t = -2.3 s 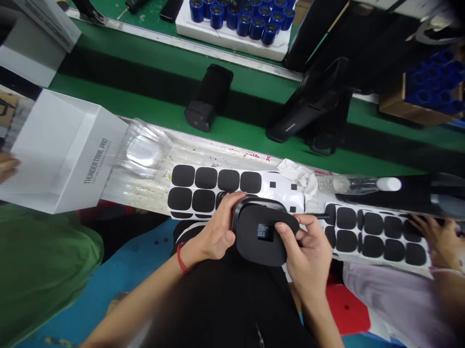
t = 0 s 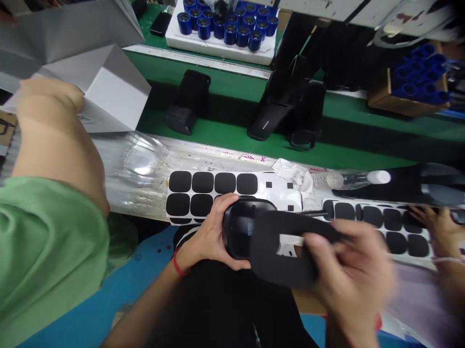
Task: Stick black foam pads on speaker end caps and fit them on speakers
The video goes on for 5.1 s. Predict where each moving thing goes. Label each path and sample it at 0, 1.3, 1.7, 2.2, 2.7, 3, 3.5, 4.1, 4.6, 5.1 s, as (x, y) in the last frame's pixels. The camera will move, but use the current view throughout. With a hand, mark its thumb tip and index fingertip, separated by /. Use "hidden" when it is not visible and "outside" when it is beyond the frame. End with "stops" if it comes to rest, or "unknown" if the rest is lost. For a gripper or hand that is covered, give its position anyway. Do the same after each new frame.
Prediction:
black foam pad with square cutout: (291, 247) (257, 237) (259, 243) (259, 242) (258, 240) (256, 239) (258, 225) (246, 244) (243, 236) (245, 236)
left hand: (251, 276)/(239, 197) (240, 292)/(244, 203) (226, 285)/(243, 206) (234, 242)/(244, 204) (241, 258)/(244, 203) (244, 267)/(244, 203) (248, 246)/(240, 193) (235, 213)/(245, 210) (231, 203)/(241, 202) (239, 205)/(245, 201)
right hand: (296, 234)/(313, 241) (266, 224)/(278, 226) (270, 229)/(281, 234) (269, 230)/(280, 233) (267, 227)/(279, 231) (265, 229)/(277, 233) (266, 243)/(275, 218) (249, 218)/(257, 216) (253, 267)/(262, 201) (271, 208)/(252, 201)

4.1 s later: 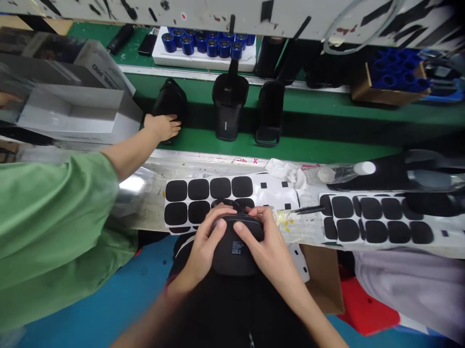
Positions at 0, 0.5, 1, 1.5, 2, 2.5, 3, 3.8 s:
black speaker with handle: (237, 239) (235, 233) (237, 234) (262, 224) (282, 225) (270, 206) (312, 255) (310, 251)
left hand: (224, 218)/(235, 214) (220, 209)/(231, 206) (227, 210)/(234, 205) (254, 290)/(274, 254) (251, 269)/(247, 193) (253, 230)/(228, 182) (244, 246)/(230, 197) (271, 280)/(250, 191)
right hand: (238, 222)/(248, 219) (247, 269)/(252, 204) (259, 210)/(243, 204) (266, 211)/(252, 208) (281, 221)/(279, 199) (265, 220)/(276, 195) (305, 223)/(337, 169) (322, 214)/(287, 171)

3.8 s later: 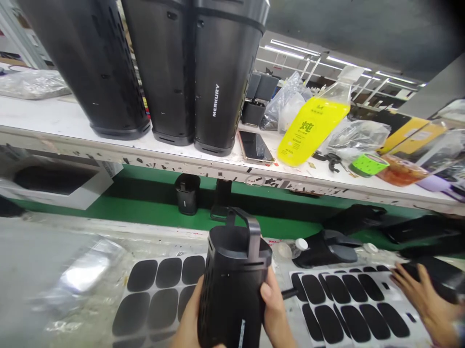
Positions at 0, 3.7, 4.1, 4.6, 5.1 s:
black speaker with handle: (234, 290) (161, 198) stops
black speaker with handle: (187, 193) (198, 289) (204, 310) (200, 308) (199, 307)
left hand: (225, 342)/(219, 265) (198, 325)/(173, 273) outside/(189, 285) stops
right hand: (256, 278)/(244, 247) (231, 278)/(224, 272) (216, 262)/(222, 257) (213, 268)/(217, 262) (217, 263)/(223, 257)

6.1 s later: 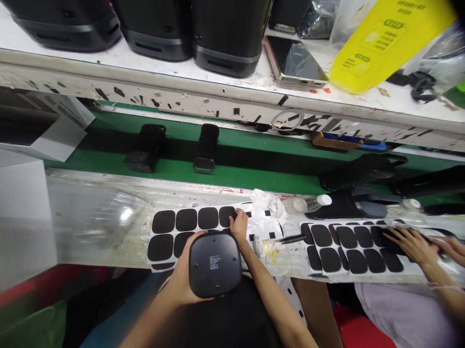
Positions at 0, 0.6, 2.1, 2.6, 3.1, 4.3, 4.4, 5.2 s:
black speaker with handle: (214, 263) (214, 263) hidden (196, 212) hidden (230, 262) stops
black foam pad with square cutout: (227, 217) (227, 217) (228, 219) (247, 229) (288, 250) (243, 271) stops
right hand: (230, 212)/(233, 209) (237, 224)/(238, 223) (228, 209)/(231, 209) (247, 221)/(246, 224) (292, 231)/(290, 230) (242, 252)/(253, 250) stops

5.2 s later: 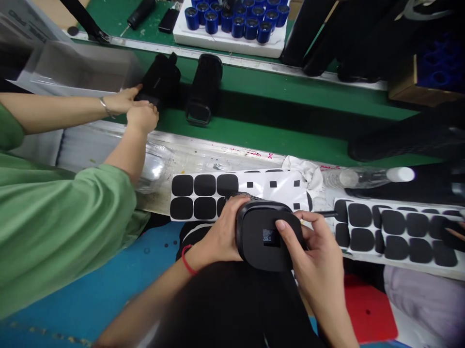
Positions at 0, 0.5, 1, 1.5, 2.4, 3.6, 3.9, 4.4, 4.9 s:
black speaker with handle: (259, 229) (258, 227) (258, 226) (258, 225) (258, 226) (254, 232) (254, 230) (256, 229) (262, 205)
black foam pad with square cutout: (270, 239) (268, 236) (267, 233) (264, 231) (387, 270) (270, 247) (270, 247) (267, 238) (270, 208)
left hand: (265, 261)/(254, 200) (264, 260)/(253, 199) (254, 249)/(251, 196) (254, 257)/(243, 192) (255, 264)/(245, 193) (251, 253)/(259, 212) (249, 252)/(259, 210) (249, 261)/(256, 202) (263, 226)/(256, 176)
right hand: (277, 221)/(289, 220) (275, 222)/(287, 221) (273, 220)/(284, 218) (277, 222)/(282, 218) (393, 239)/(391, 230) (278, 237)/(292, 239) (277, 237)/(291, 238) (274, 227)/(287, 228) (273, 219)/(285, 195)

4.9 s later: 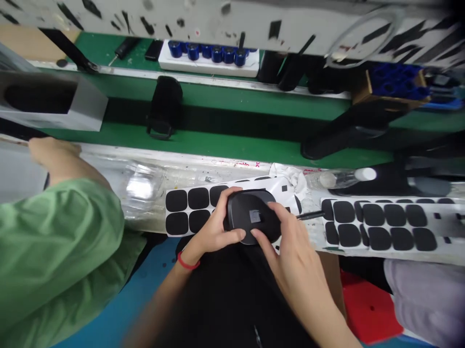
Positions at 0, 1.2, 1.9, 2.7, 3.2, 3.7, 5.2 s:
black speaker with handle: (248, 216) (245, 221) (245, 223) (243, 223) (243, 226) (246, 226) (244, 220)
black foam pad with square cutout: (255, 217) (245, 223) (245, 225) (242, 225) (243, 228) (245, 227) (244, 222)
left hand: (250, 235)/(242, 189) (238, 195)/(240, 195) (240, 193)/(243, 192) (235, 195)/(240, 194) (235, 197)/(240, 196) (237, 197)/(242, 196) (241, 199)/(244, 194)
right hand: (258, 228)/(266, 205) (261, 197)/(248, 195) (257, 239)/(256, 195) (254, 247)/(266, 196) (253, 247)/(264, 197) (249, 242)/(259, 200) (265, 209)/(257, 193)

